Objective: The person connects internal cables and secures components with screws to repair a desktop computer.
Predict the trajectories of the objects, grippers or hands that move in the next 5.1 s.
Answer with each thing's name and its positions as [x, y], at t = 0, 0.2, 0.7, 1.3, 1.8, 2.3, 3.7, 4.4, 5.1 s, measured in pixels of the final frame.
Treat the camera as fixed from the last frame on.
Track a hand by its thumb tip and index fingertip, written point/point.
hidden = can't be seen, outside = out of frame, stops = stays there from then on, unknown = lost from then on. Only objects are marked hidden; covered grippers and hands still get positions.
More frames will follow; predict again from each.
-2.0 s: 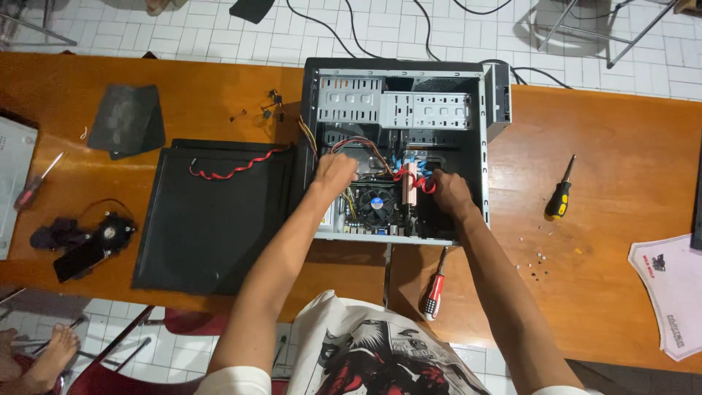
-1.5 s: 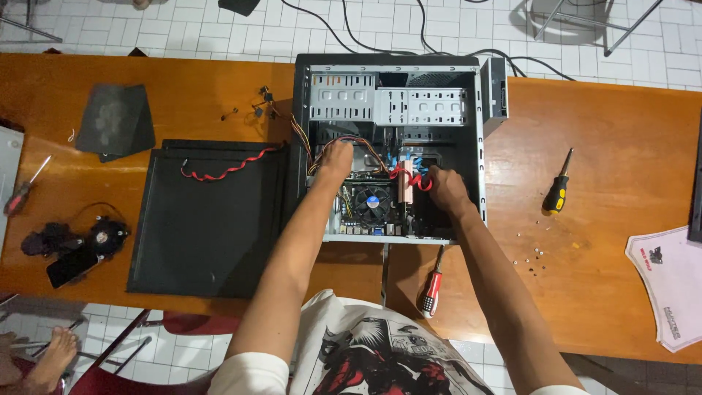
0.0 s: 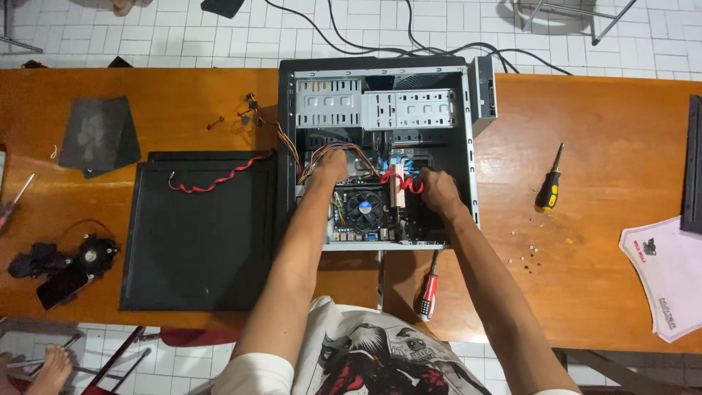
left hand: [340, 171]/[340, 166] [334, 163]/[337, 161] [336, 164]/[337, 159] [336, 163]/[335, 160] [335, 164]/[336, 162] [336, 170]/[337, 167] [311, 195]/[306, 185] [314, 195]/[309, 184] [322, 200]/[310, 180]
right hand: [421, 180]/[422, 180] [422, 180]/[423, 179] [420, 181]/[422, 182] [416, 183]/[421, 181] [417, 183]/[419, 182] [417, 183]/[418, 182] [423, 177]/[424, 178] [412, 206]/[424, 182] [417, 205]/[421, 202]

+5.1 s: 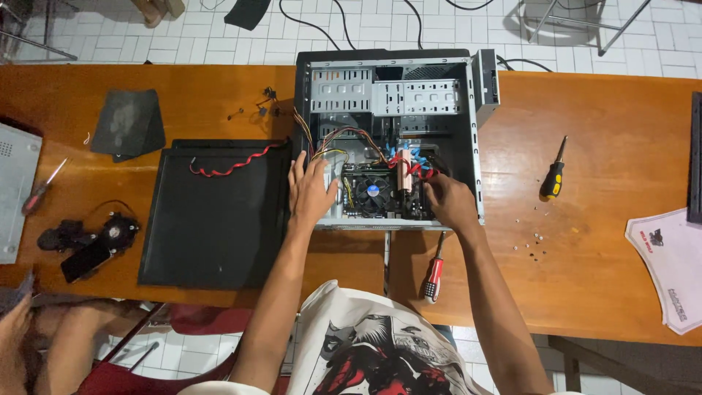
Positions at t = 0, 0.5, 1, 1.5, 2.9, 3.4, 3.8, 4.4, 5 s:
multicolored power cable bundle with black connectors: [299, 118] [299, 118] [296, 121] [274, 123] [353, 128] [417, 167] [396, 184] [379, 167] [363, 169]
left hand: [336, 181]/[325, 162] [334, 182]/[324, 164] [308, 133]/[287, 129] [268, 108]/[263, 96] [345, 111]/[348, 66] [408, 198]/[424, 176] [393, 212]/[399, 200] [383, 185]/[373, 165] [355, 157]/[356, 147]
right hand: [426, 185]/[430, 183] [427, 185]/[431, 184] [426, 184]/[431, 183] [427, 183]/[432, 182] [429, 184]/[433, 179] [434, 179]/[453, 148] [435, 166]/[443, 151] [388, 167]/[397, 158] [420, 152]/[420, 152]

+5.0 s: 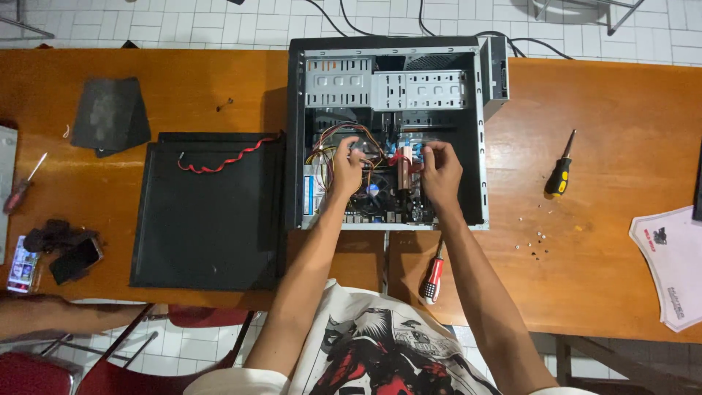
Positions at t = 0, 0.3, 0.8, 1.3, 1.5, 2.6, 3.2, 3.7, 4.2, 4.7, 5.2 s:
multicolored power cable bundle with black connectors: [364, 162] [364, 163] [365, 161] [369, 164] [369, 164] [373, 174] stops
left hand: [356, 149]/[357, 139] [356, 146]/[354, 133] [359, 146]/[355, 137] [365, 148]/[367, 143] [366, 149]/[367, 144] [375, 160]/[371, 156] [381, 160]/[375, 157] stops
right hand: [426, 147]/[426, 147] [422, 151]/[423, 148] [418, 154]/[421, 149] [417, 154]/[419, 150] [416, 155]/[418, 151] [422, 154]/[424, 150] [418, 154]/[420, 151] [414, 155]/[417, 151] stops

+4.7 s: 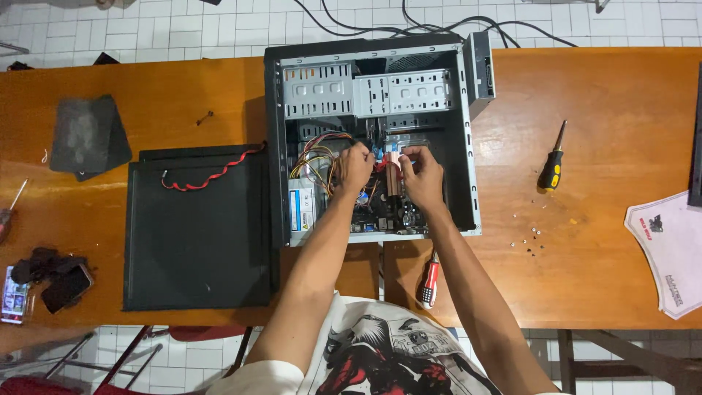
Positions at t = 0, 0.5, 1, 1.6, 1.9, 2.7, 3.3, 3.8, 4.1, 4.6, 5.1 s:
left hand: [373, 155]/[366, 156] [373, 154]/[368, 157] [373, 155]/[367, 158] [378, 162]/[373, 157] [377, 162]/[371, 155] [376, 163]/[369, 157] [371, 157]/[364, 155] [371, 157]/[366, 155] [371, 164]/[368, 158] [374, 170]/[372, 161] [377, 160]/[369, 157]
right hand: [402, 156]/[405, 153] [402, 157]/[405, 154] [401, 157]/[404, 154] [401, 152]/[400, 144] [396, 148]/[393, 138] [398, 149]/[390, 145] [410, 134]/[409, 131] [404, 140]/[403, 138] [399, 151]/[392, 145] [397, 150]/[390, 147] [383, 156]/[390, 150]

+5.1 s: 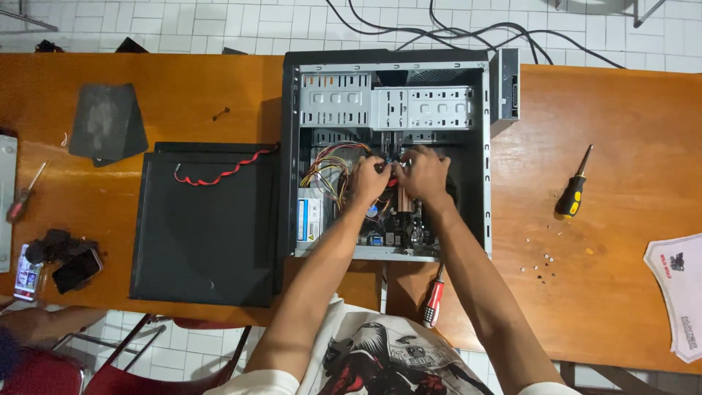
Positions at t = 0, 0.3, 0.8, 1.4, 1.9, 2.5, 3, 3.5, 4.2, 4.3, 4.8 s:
red and white handled screwdriver: [435, 295] [435, 295] [435, 295] [435, 295] [435, 295] [435, 295] [435, 295] [435, 295] [434, 291] [442, 289] [479, 305]
multicolored power cable bundle with black connectors: [383, 176] [386, 174] [385, 174] [387, 175] [382, 178] [348, 183] stops
left hand: [390, 166]/[382, 163] [388, 166]/[381, 163] [387, 171]/[382, 165] [389, 164]/[382, 165] [383, 172]/[377, 166] [401, 245]/[397, 227] [399, 256]/[399, 243] [397, 257]/[399, 248] [399, 258]/[402, 248] stops
right hand: [396, 166]/[405, 160] [393, 162]/[404, 163] [390, 165]/[404, 163] [393, 166]/[403, 167] [392, 170]/[392, 170] [410, 234]/[407, 227] [417, 242]/[422, 245] [509, 222]/[495, 227] [427, 289]/[445, 275] [438, 287]/[451, 274] [487, 303]/[486, 290]

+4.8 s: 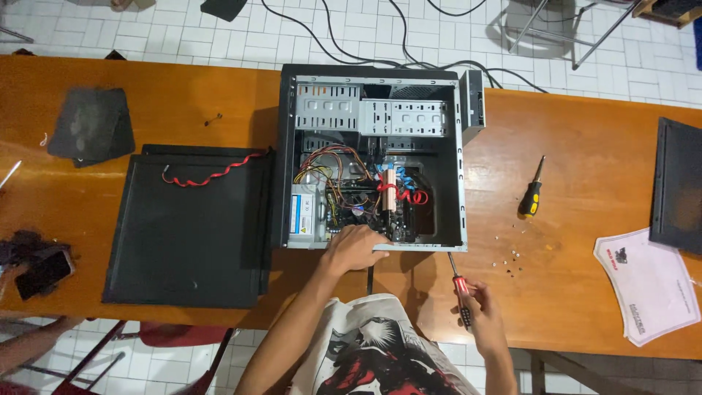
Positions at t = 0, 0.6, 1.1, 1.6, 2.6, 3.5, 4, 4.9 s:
red and white handled screwdriver: [461, 291] [501, 259] [425, 202] [411, 177] [410, 188] [408, 249] [408, 257] [416, 261]
left hand: [386, 254]/[390, 245] [388, 253]/[395, 244] [393, 257]/[396, 242] [395, 256]/[400, 244] [395, 258]/[398, 247] stops
right hand: [466, 293]/[464, 282] [515, 285]/[528, 269] [442, 237]/[453, 222] [422, 229]/[430, 214] [422, 236]/[423, 216] [406, 245]/[423, 238] [408, 244]/[417, 239] [414, 249]/[420, 239]

